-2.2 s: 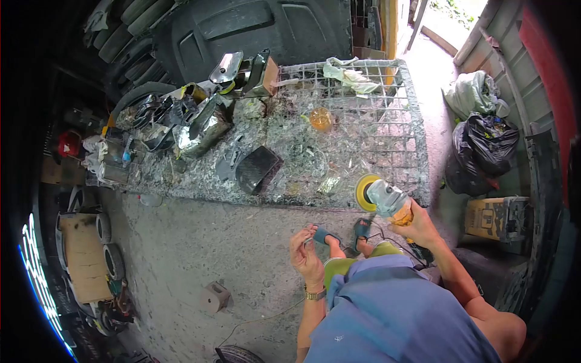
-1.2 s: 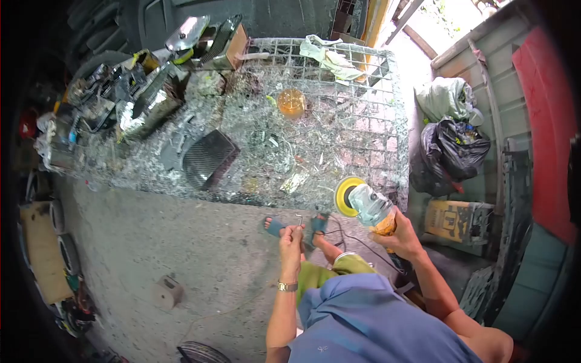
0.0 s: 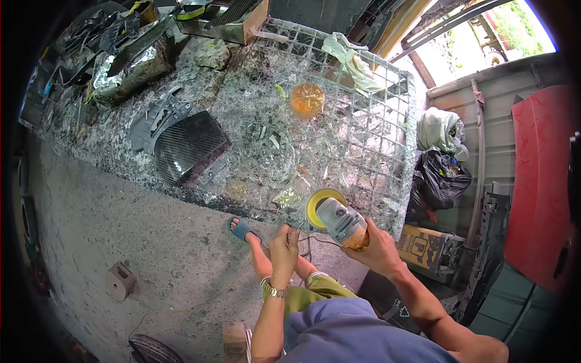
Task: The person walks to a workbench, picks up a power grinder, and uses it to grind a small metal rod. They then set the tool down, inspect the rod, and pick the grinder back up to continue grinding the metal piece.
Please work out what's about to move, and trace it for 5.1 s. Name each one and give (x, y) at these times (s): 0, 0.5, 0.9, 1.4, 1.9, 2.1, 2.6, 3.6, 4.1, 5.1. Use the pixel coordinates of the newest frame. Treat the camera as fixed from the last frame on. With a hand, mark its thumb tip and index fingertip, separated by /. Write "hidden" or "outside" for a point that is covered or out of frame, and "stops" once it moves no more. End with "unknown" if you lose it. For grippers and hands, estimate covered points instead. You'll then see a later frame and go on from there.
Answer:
yellow angle grinder: (350, 229) (346, 230) (350, 229) (349, 230) (348, 231) (349, 230) (347, 231) (347, 229) (347, 230) (362, 231)

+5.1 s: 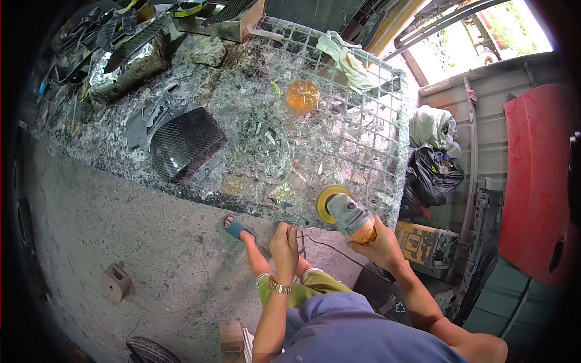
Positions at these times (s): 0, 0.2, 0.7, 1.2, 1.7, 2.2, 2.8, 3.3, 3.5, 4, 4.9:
yellow angle grinder: (358, 224) (356, 225) (344, 225) (340, 225) stops
small thin metal rod: (295, 223) (295, 225) (303, 228) stops
left hand: (295, 226)/(291, 231) (296, 227)/(295, 235) (301, 225)/(303, 233) stops
right hand: (350, 245)/(366, 225) (350, 246)/(366, 227) (338, 246)/(355, 225) stops

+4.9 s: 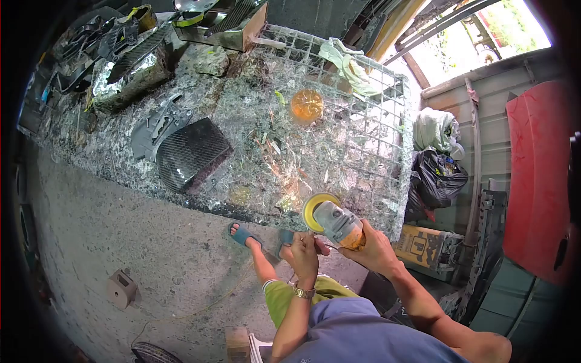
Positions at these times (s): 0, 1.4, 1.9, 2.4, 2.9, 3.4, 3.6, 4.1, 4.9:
yellow angle grinder: (346, 231) (346, 231) (396, 222) (399, 227) (398, 243) (396, 269) stops
small thin metal rod: (310, 234) (312, 234) (309, 262) (302, 282) (303, 282) (319, 268) (324, 269) (323, 271) (282, 260)
left hand: (310, 232)/(311, 239) (309, 231)/(313, 240) (316, 260)/(312, 262) (313, 276)/(306, 276) (309, 280)/(308, 279) (314, 272)/(320, 267) (317, 274)/(323, 269) (312, 275)/(319, 270) (295, 273)/(291, 265)
right hand: (342, 251)/(358, 231) (342, 252)/(358, 230) (386, 245)/(395, 224) (391, 253)/(395, 224) (403, 239)/(385, 234) (400, 271)/(378, 259) (395, 278)/(376, 266) (391, 280)/(370, 265) (398, 275)/(379, 265)

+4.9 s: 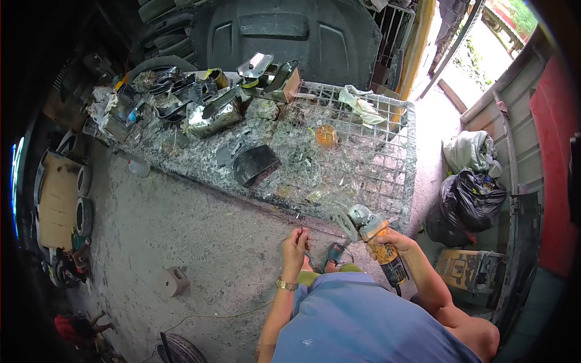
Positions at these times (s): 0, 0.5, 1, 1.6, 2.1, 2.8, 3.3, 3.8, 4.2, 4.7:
small thin metal rod: (299, 222) (315, 227) (321, 229) (323, 232) (323, 226) (317, 231) (306, 233) (292, 229) (288, 227) (320, 229)
left hand: (306, 233)/(305, 229) (304, 236)/(309, 221) (310, 234)/(315, 222) (312, 235)/(316, 223) (313, 237)/(318, 224) (315, 231)/(319, 227) (311, 233)/(316, 230) (303, 233)/(310, 232) (300, 235)/(308, 234) (325, 230)/(329, 235)

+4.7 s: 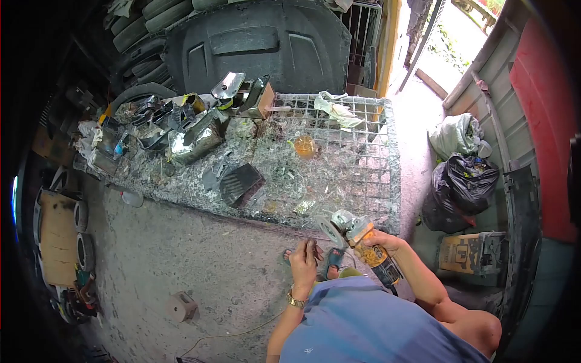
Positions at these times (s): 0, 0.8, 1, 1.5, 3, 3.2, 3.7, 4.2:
yellow angle grinder: (367, 245) (362, 236) (363, 209) (353, 193) (352, 184) (345, 177) (337, 181) (342, 183)
small thin metal rod: (307, 241) (307, 233) (309, 232) (336, 225) hidden (324, 206) hidden hidden
left hand: (312, 241)/(317, 246) (310, 234)/(314, 237) (314, 235)/(318, 237) (341, 238)/(337, 222) (330, 204)/(338, 218) (324, 201)/(327, 215) (319, 200)/(317, 208) (283, 228)/(286, 237)
right hand: (365, 244)/(353, 238) (359, 233)/(348, 230) (364, 200)/(353, 206) (356, 170)/(350, 177) (364, 173)/(347, 175) (357, 167)/(340, 169) (330, 183)/(331, 184) (332, 191)/(349, 186)

